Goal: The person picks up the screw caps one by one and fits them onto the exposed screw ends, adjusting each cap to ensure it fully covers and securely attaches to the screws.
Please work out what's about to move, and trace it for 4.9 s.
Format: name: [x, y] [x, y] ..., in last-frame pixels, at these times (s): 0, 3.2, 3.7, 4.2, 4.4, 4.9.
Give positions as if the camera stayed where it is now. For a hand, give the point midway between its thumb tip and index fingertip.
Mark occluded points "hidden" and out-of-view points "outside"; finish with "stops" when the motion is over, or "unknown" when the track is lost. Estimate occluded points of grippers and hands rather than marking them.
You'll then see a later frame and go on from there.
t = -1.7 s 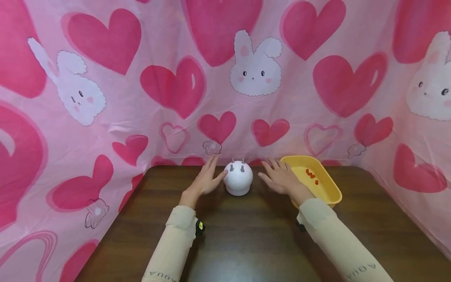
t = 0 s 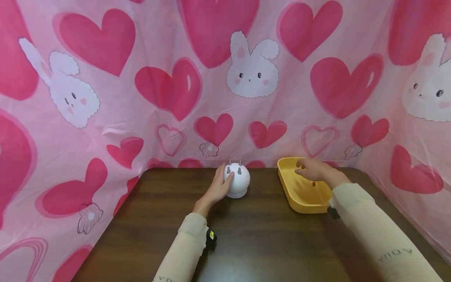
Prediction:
small red screw cap: [314, 184] hidden hidden hidden [303, 189] [298, 190]

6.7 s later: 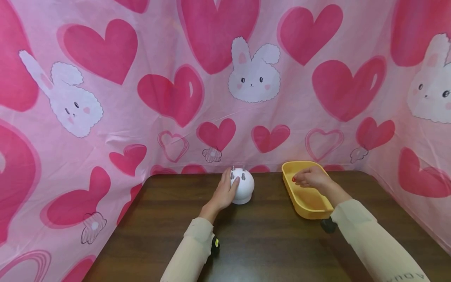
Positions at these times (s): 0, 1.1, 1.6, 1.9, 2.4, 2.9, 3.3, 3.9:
small red screw cap: [294, 179] [284, 176] [280, 176] [276, 174] [272, 172] [269, 168] [265, 168] [258, 164]
right hand: [296, 179] [287, 174] [280, 173] [277, 172] [272, 171] [268, 167] [264, 166] [258, 163]

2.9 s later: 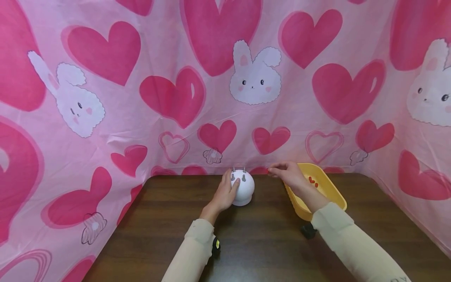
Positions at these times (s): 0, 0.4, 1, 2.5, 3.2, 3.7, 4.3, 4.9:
small red screw cap: [270, 170] [265, 169] [259, 166] [248, 161] [245, 159] [242, 159] [239, 160] [237, 163]
right hand: [269, 169] [265, 168] [258, 165] [249, 160] [246, 158] [243, 158] [240, 160] [238, 162]

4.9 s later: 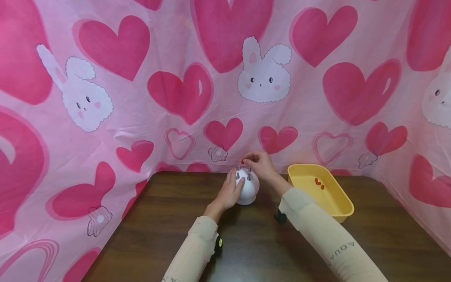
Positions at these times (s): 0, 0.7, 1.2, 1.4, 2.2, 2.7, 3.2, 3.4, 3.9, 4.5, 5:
right hand: [243, 160] [241, 162] [241, 163] [240, 164] [239, 166] [239, 167] [240, 167] [240, 167] [244, 168] [252, 168] [259, 168]

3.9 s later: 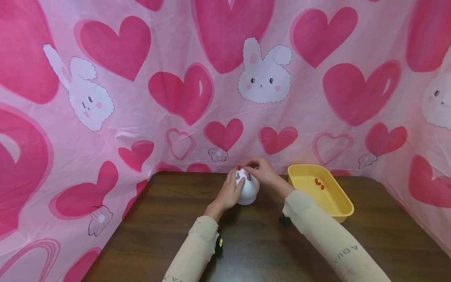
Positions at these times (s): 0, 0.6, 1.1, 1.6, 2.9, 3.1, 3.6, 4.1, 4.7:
right hand: [245, 168] [252, 168] [259, 168] [265, 169] [283, 175] [285, 176] [291, 175] [298, 173] [310, 175]

